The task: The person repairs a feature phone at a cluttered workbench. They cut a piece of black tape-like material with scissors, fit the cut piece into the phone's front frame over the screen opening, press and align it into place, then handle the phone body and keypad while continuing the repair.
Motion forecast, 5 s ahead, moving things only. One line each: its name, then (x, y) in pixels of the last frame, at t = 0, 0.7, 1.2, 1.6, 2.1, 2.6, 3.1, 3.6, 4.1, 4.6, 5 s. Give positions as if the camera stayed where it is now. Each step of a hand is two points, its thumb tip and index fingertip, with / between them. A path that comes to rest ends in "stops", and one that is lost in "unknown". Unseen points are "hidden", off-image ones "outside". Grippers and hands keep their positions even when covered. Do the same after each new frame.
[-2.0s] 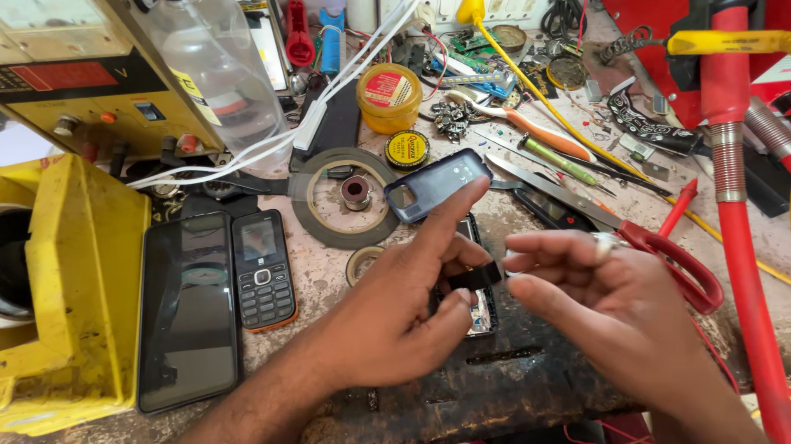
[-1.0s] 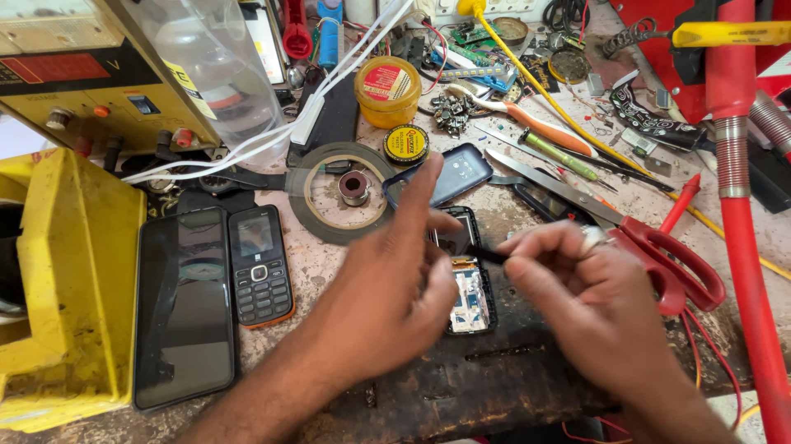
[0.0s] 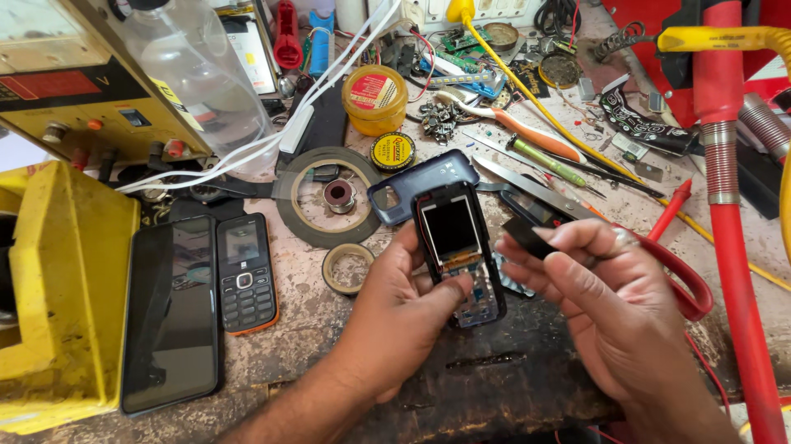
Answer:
opened black feature phone body: (460, 257) (472, 227) (480, 224) (481, 228) (484, 234) (483, 237) (486, 242) (484, 239) (486, 236) (484, 240) (476, 239)
piece of black tape: (528, 238) (489, 225) (486, 235) (483, 237) (482, 241) (483, 242) (484, 247) (484, 245) (486, 243) (485, 246) (478, 245)
left hand: (467, 283)/(456, 219) (459, 243)/(458, 194) (465, 249)/(475, 189) (456, 248)/(476, 196) (460, 246)/(477, 199) (456, 247)/(477, 203) (458, 249)/(481, 210) (465, 248)/(483, 211) (476, 249)/(490, 211) (473, 249)/(488, 213) (466, 248)/(478, 213)
right hand: (561, 262)/(550, 249) (517, 226)/(516, 200) (511, 233)/(527, 189) (508, 235)/(529, 190) (506, 239)/(527, 197) (508, 242)/(529, 199) (510, 245)/(528, 204) (508, 244)/(529, 202) (508, 244)/(531, 204) (504, 251)/(526, 215) (499, 251)/(519, 227)

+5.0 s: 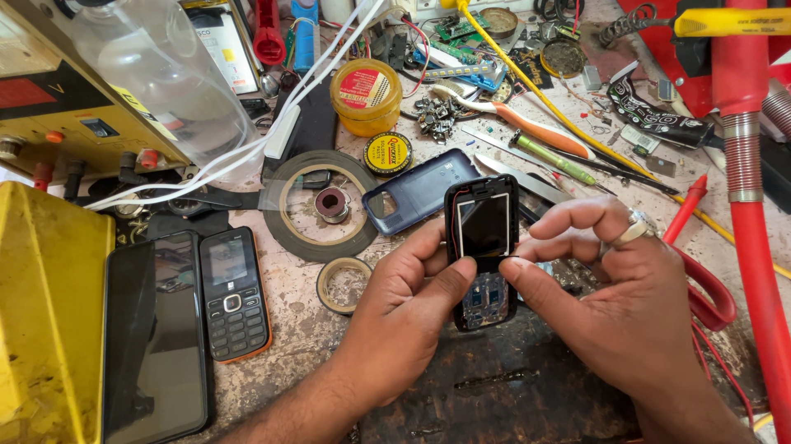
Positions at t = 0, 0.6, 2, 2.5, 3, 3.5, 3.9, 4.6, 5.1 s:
left hand: (471, 270)/(486, 221) (467, 267)/(484, 222) (474, 267)/(488, 234) (468, 264)/(483, 233) (471, 260)/(491, 219) (464, 262)/(485, 219) (472, 270)/(493, 232) (479, 266)/(491, 237) (485, 269)/(502, 230)
right hand: (515, 271)/(542, 238) (508, 263)/(547, 244) (509, 254)/(539, 226) (508, 256)/(538, 224) (532, 253)/(532, 222) (515, 254)/(526, 223) (501, 261)/(520, 230) (509, 259)/(513, 226) (506, 262)/(518, 223)

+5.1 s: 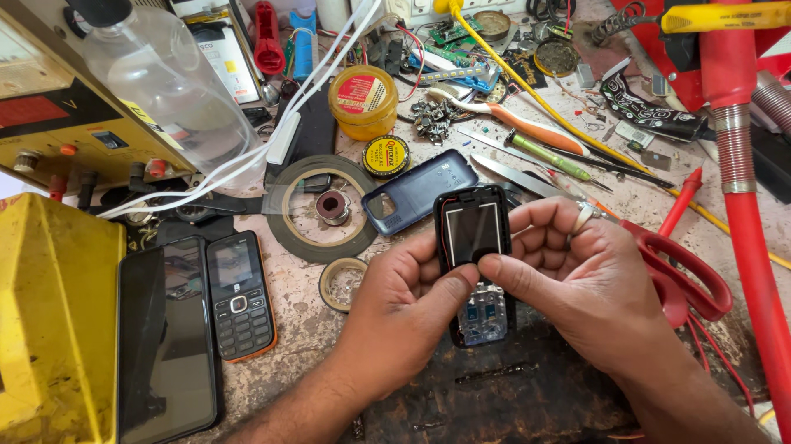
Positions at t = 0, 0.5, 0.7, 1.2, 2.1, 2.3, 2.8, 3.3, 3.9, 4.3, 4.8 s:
left hand: (474, 274)/(490, 235) (452, 253)/(481, 238) (482, 284)/(491, 235) (465, 284)/(489, 241) (476, 270)/(488, 233) (471, 269)/(489, 232) (464, 261)/(492, 229) (465, 262)/(498, 238) (456, 259)/(493, 233) (471, 273)/(496, 242) (466, 274)/(490, 242)
right hand: (497, 266)/(508, 227) (501, 268)/(504, 223) (492, 275)/(504, 225) (510, 271)/(505, 224) (501, 272)/(507, 221) (506, 266)/(507, 223) (521, 248)/(510, 225) (542, 236)/(520, 227) (522, 257)/(515, 226) (517, 262)/(515, 224) (520, 252)/(508, 231)

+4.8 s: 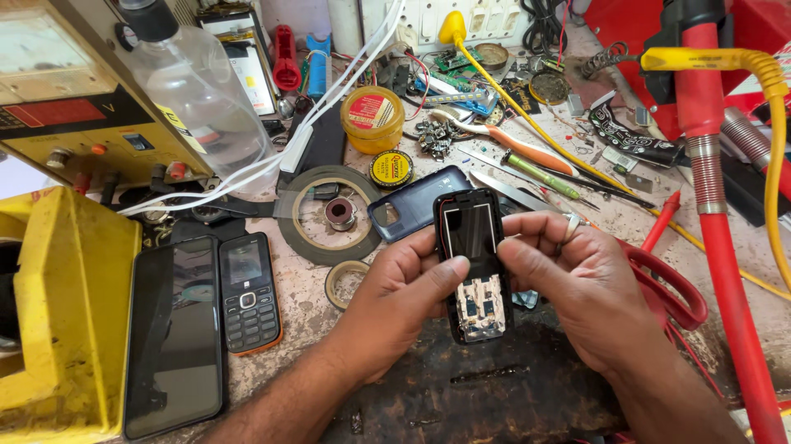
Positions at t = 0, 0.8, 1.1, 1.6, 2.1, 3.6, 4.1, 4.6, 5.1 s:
opened black feature phone body: (473, 265) (472, 268) (476, 263) (465, 255) (465, 246) (449, 342) stops
piece of black tape: (482, 268) (476, 273) (482, 266) (463, 266) (470, 258) (447, 317) (447, 317) hidden hidden
small roll of black tape: (350, 285) (350, 285) (350, 285) (350, 285) (350, 285) (350, 285) (352, 295) (468, 289) (488, 290)
left hand: (463, 263)/(485, 237) (463, 270)/(485, 248) (454, 264)/(480, 236) (440, 274)/(472, 231) (444, 249)/(475, 228) (366, 301)/(331, 250) (313, 320)/(345, 289) (452, 338)/(443, 313) (487, 345)/(470, 307)
right hand: (511, 249)/(500, 231) (495, 266)/(494, 236) (519, 247)/(512, 221) (489, 275)/(474, 251) (501, 259)/(493, 233) (463, 374)/(502, 297) (466, 376)/(503, 317) (521, 359)/(529, 311) (517, 333)/(528, 274)

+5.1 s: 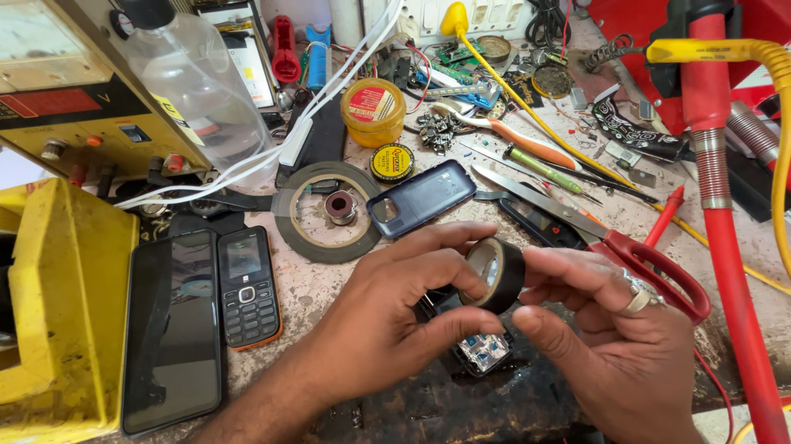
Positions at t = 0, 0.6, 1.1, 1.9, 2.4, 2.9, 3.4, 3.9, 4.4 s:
small roll of black tape: (493, 275) (482, 283) (476, 297) (452, 323) (431, 303) (427, 330) (433, 326) (418, 296) (427, 282)
left hand: (493, 331)/(476, 292) (491, 336)/(481, 214) (499, 351)/(517, 269) (495, 364)/(471, 293) (482, 329)/(450, 266) (490, 356)/(461, 281) (484, 366)/(502, 283) (463, 329)/(472, 233) (451, 294)/(458, 206)
right hand: (523, 319)/(536, 259) (523, 320)/(529, 284) (516, 325)/(529, 309) (535, 301)/(544, 297) (540, 288)/(553, 278) (529, 260)/(541, 217) (517, 260)/(533, 213) (631, 276)/(627, 241) (653, 310)/(663, 274)

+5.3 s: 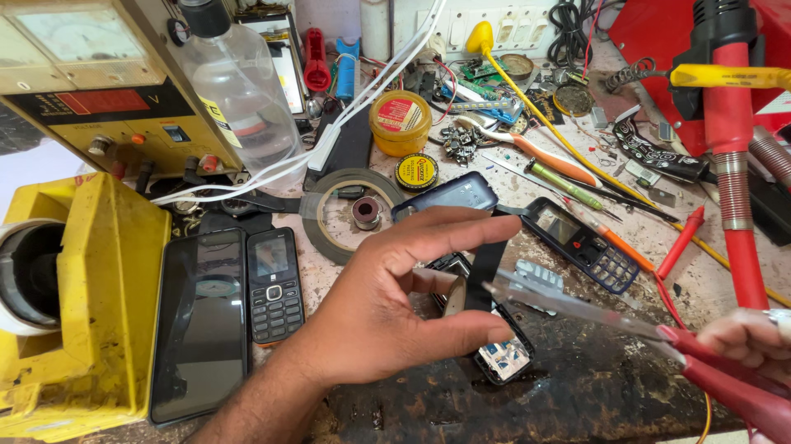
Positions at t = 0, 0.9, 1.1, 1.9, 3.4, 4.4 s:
small roll of black tape: (467, 300) (471, 311) (469, 312) (386, 266) hidden hidden
piece of black tape: (487, 264) (495, 271) (493, 272) (421, 198) (531, 263) (476, 249)
red-handled scissors: (659, 338) (630, 343) (628, 343) (658, 248) (636, 241) (636, 241)
left hand: (499, 338)/(511, 222) (507, 352)/(524, 243) (502, 351)/(521, 242) (424, 298)/(388, 116) (476, 264)/(477, 190) (460, 259)/(455, 247)
right hand: (691, 339)/(692, 311) (715, 357)/(681, 360) (715, 342)/(671, 359) (690, 298)/(702, 261) (548, 278)/(544, 262) (562, 270)/(579, 208)

